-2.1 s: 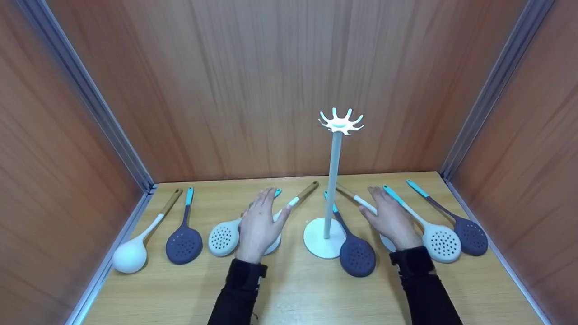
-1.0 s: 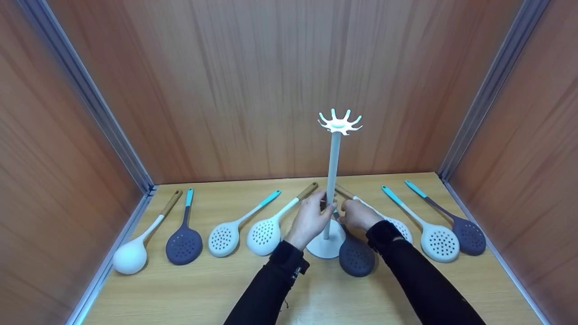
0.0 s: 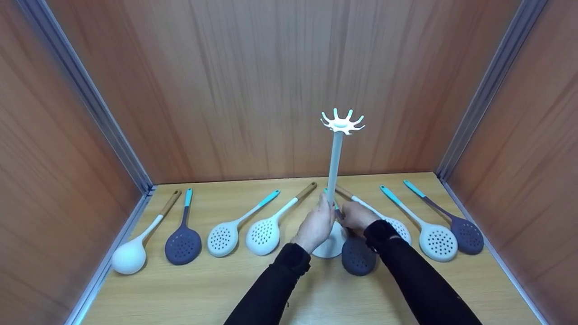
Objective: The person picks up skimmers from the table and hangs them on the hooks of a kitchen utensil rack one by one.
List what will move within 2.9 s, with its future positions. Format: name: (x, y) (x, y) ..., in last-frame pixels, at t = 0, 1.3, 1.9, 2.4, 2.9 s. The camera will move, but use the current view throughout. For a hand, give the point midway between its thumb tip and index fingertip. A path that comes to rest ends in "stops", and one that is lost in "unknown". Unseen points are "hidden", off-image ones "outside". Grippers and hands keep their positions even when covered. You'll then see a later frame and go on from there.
dark gray skimmer with turquoise handle: (351, 237) (362, 197) (359, 188) (356, 184) (355, 175)
right hand: (339, 225) (351, 185) (348, 175) (347, 169) (347, 161)

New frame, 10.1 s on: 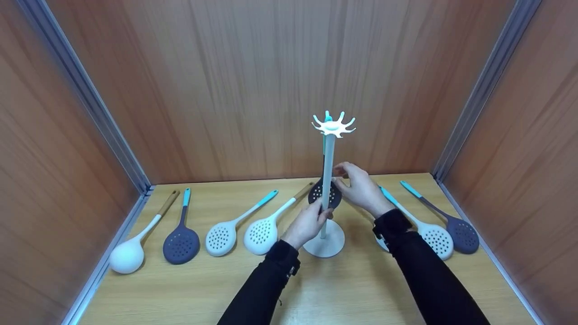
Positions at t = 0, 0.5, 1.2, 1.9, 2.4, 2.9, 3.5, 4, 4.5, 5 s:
right hand: (329, 175) (339, 178) (345, 188) (350, 195) (350, 200) (351, 206) (351, 203) stops

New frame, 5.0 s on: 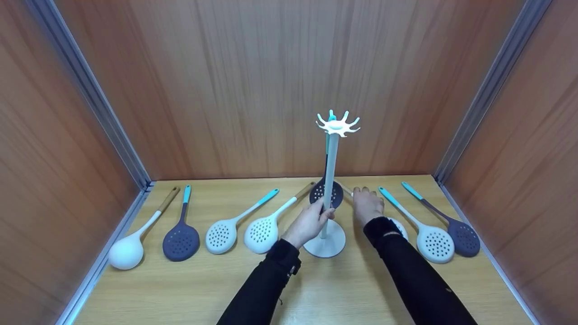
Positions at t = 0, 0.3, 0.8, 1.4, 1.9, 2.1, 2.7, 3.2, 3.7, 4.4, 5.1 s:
white skimmer with wooden handle: (369, 208) (368, 205) (367, 203) (365, 197) (365, 192) (365, 191) (364, 190) (363, 189) (363, 185) (364, 180) (365, 175)
right hand: (354, 200) (355, 195) (358, 193) (358, 187) (357, 183) (358, 183) (355, 181) (356, 179) (355, 177) (357, 172) (359, 167)

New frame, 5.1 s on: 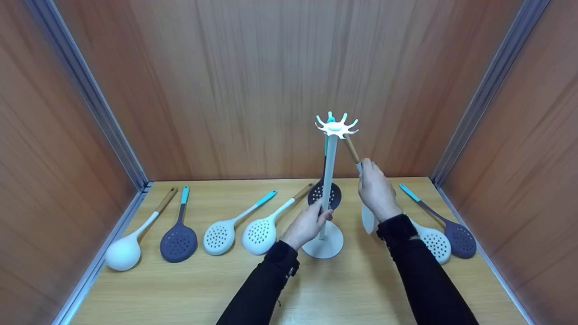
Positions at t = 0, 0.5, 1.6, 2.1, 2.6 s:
white skimmer with wooden handle: (363, 177) (363, 172) (364, 166) stops
right hand: (357, 169) (358, 165) (360, 158) stops

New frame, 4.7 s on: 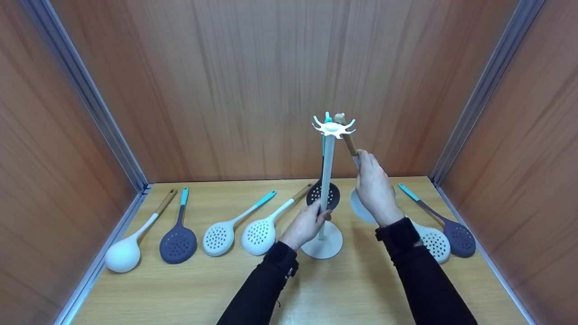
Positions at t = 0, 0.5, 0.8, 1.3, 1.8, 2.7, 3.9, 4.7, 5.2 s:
white skimmer with wooden handle: (359, 166) (356, 168) (354, 168) (351, 168) (348, 168) (343, 167) (336, 169) stops
right hand: (353, 160) (351, 161) (350, 162) (347, 162) (344, 163) (339, 164) (346, 178) (361, 186) (366, 191)

